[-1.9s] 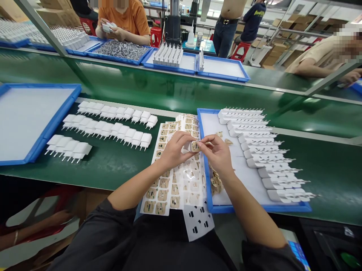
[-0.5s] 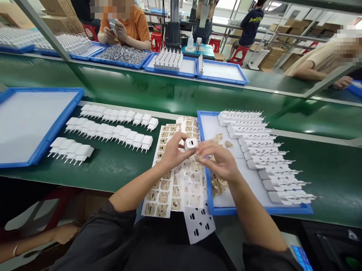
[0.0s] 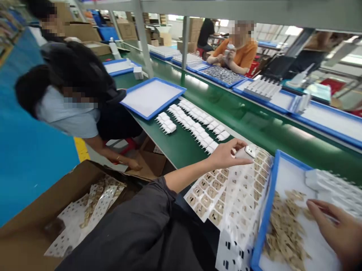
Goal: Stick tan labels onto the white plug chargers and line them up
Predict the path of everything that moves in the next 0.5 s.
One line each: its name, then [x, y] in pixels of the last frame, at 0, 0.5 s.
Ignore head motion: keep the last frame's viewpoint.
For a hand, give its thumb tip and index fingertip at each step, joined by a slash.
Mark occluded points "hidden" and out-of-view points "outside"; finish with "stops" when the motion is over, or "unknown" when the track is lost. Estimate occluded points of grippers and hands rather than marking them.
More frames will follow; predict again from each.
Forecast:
white plug charger: [246, 154] [172, 143]
left hand: [254, 164]/[249, 148] [176, 146]/[174, 138]

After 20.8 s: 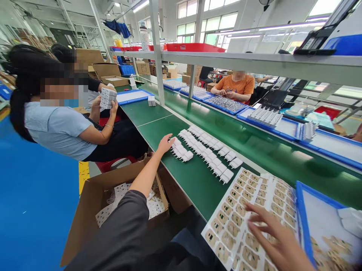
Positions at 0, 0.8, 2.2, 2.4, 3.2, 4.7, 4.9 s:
white plug charger: [188, 157] [174, 147] [157, 131] stops
short row of white chargers: [179, 149] [166, 141] [149, 126] stops
long row of white chargers: [205, 154] [205, 154] [205, 154] [205, 154] [208, 157] [165, 121] [163, 119]
left hand: [174, 138]/[173, 134] [160, 133]/[160, 131] [153, 127]/[144, 121] [153, 127]/[144, 122] [187, 135]/[185, 132] [168, 127]/[169, 124] [168, 127]/[168, 124]
right hand: [246, 220]/[242, 198] [171, 150]/[176, 143] [161, 137]/[161, 129] [194, 137]/[192, 130] [229, 176]/[230, 171] [176, 132]/[178, 133] [173, 131]/[174, 132]

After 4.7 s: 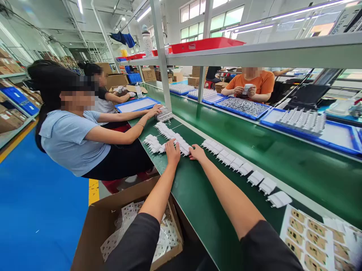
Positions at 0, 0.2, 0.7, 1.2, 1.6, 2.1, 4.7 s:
long row of white chargers: [173, 137] [170, 135] [169, 135] [170, 135] [169, 135] [167, 134] [253, 209]
long row of white chargers: [239, 165] [239, 165] [238, 166] [235, 164] [225, 157] [200, 141] [269, 191]
right hand: [186, 148]/[188, 149] [182, 147]/[184, 147] [282, 188]/[283, 185] [274, 187]/[273, 182] [258, 174]/[259, 168] [221, 150]/[222, 149] unknown

